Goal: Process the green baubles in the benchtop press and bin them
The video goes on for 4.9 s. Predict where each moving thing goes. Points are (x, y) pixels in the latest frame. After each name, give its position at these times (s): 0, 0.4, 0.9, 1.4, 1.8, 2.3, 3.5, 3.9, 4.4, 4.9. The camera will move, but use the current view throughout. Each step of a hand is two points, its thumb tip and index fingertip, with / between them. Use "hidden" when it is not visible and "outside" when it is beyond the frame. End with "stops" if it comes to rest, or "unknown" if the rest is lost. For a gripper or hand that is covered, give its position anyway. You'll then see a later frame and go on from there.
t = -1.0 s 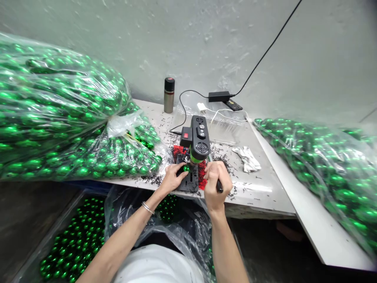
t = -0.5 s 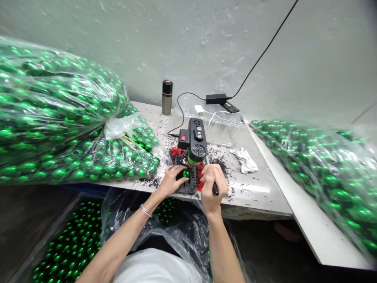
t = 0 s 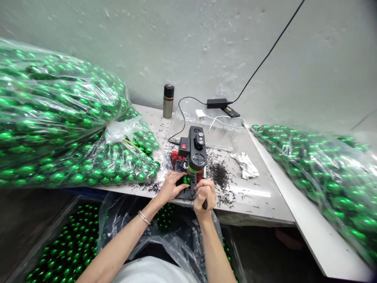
shiny green bauble: (187, 180) (187, 180) (180, 190) hidden hidden hidden hidden hidden hidden hidden
shiny green bauble: hidden hidden hidden hidden (161, 156) (185, 178) (187, 181) (179, 190) hidden hidden
shiny green bauble: hidden hidden hidden hidden hidden (161, 168) (161, 168) (161, 168) (164, 167) (173, 173)
press lever with black grip: (204, 204) (200, 203) (218, 198) (213, 203) (213, 201) (215, 199) (199, 203) (218, 196) (213, 200) (216, 196)
left hand: (188, 183)/(188, 175) (188, 184)/(188, 175) (182, 197)/(181, 182) (152, 152)/(154, 150) (165, 158)/(166, 152) (186, 182)/(187, 173) (188, 183)/(188, 175) (181, 195)/(180, 178) (165, 170)/(166, 165) (173, 170)/(175, 168)
right hand: (203, 189)/(197, 196) (200, 192)/(194, 196) (210, 180)/(204, 191) (208, 183)/(201, 189) (209, 183)/(201, 192) (210, 181)/(202, 191) (199, 192)/(193, 196) (212, 177)/(204, 188) (209, 181)/(200, 191) (211, 177)/(203, 188)

